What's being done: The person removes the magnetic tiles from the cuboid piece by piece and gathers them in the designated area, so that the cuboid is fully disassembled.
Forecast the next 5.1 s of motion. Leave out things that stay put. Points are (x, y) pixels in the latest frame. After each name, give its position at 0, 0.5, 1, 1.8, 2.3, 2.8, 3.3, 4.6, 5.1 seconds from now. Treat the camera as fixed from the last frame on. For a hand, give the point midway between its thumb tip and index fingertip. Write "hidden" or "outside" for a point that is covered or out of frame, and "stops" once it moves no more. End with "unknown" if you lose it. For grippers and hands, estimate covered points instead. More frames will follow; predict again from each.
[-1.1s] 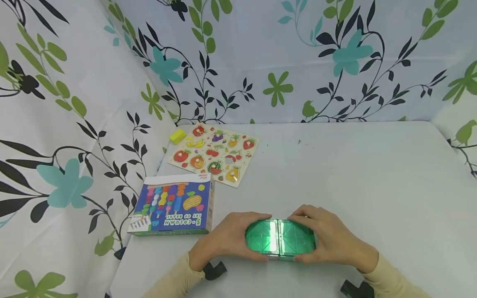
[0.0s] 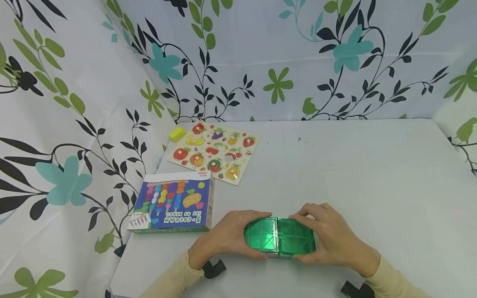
green square magnetic tile: (296, 236) (311, 220) (309, 156) (294, 137) stops
right hand: (288, 238) (301, 220) (303, 158) (288, 140) (288, 139) (298, 150) (310, 224) (307, 237) (310, 236)

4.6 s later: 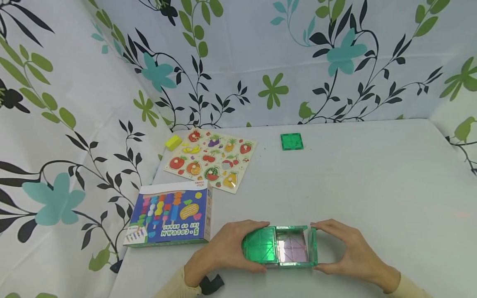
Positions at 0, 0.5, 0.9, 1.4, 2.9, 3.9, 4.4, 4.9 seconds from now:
green square magnetic tile: (314, 247) (315, 246) (327, 222) (338, 163) (323, 141) stops
right hand: (308, 246) (310, 244) (323, 221) (327, 165) (316, 142) (311, 180) (312, 236) (289, 267)

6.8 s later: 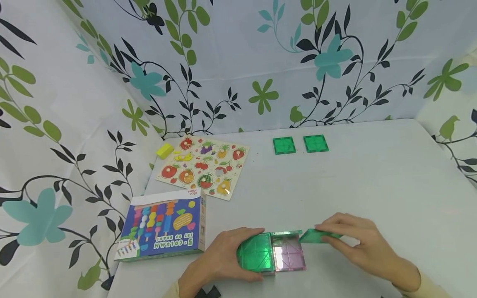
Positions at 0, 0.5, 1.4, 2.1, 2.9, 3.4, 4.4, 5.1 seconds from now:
green square magnetic tile: (317, 236) (357, 163) (350, 144) stops
right hand: (314, 234) (351, 156) (340, 137) (337, 142) (337, 140) (328, 168) (278, 235) (279, 231)

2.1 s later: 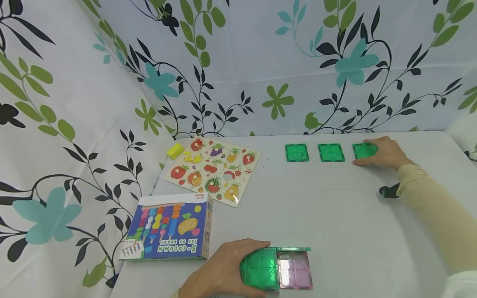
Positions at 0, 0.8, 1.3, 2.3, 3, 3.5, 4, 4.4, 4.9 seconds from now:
green square magnetic tile: (294, 250) (294, 250) (294, 250) (294, 251) (295, 250) (297, 250) (307, 229) (310, 192) (305, 185)
right hand: (355, 151) (356, 150) (343, 181) (285, 251) (287, 247) (289, 245) (300, 223) (304, 185) (297, 176)

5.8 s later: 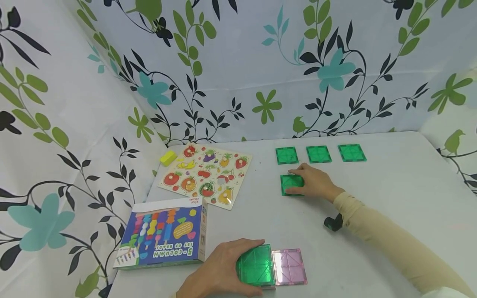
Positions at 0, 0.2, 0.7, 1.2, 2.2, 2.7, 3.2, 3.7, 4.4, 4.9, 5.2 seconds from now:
pink square magnetic tile: (288, 267) (288, 267) (288, 267) (288, 267) (290, 267) (295, 263) (317, 219) (332, 184) stops
right hand: (283, 181) (286, 185) (287, 184) (286, 216) (284, 270) (288, 265) (311, 220) (325, 186) stops

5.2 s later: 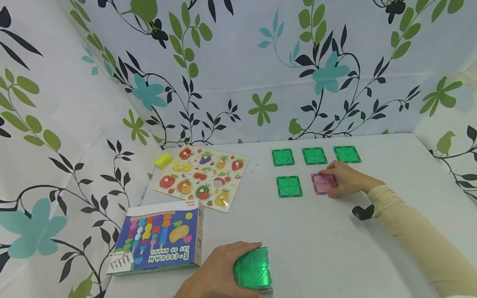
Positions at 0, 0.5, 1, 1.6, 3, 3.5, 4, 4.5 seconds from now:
green square magnetic tile: (252, 268) (252, 268) (252, 268) (252, 270) (259, 266) (309, 215) (360, 183) (362, 184)
left hand: (258, 267) (258, 266) (257, 264) (247, 266) (251, 270) stops
right hand: (319, 184) (311, 190) (276, 235) (250, 268) (255, 267) (306, 215) (355, 184) (357, 186)

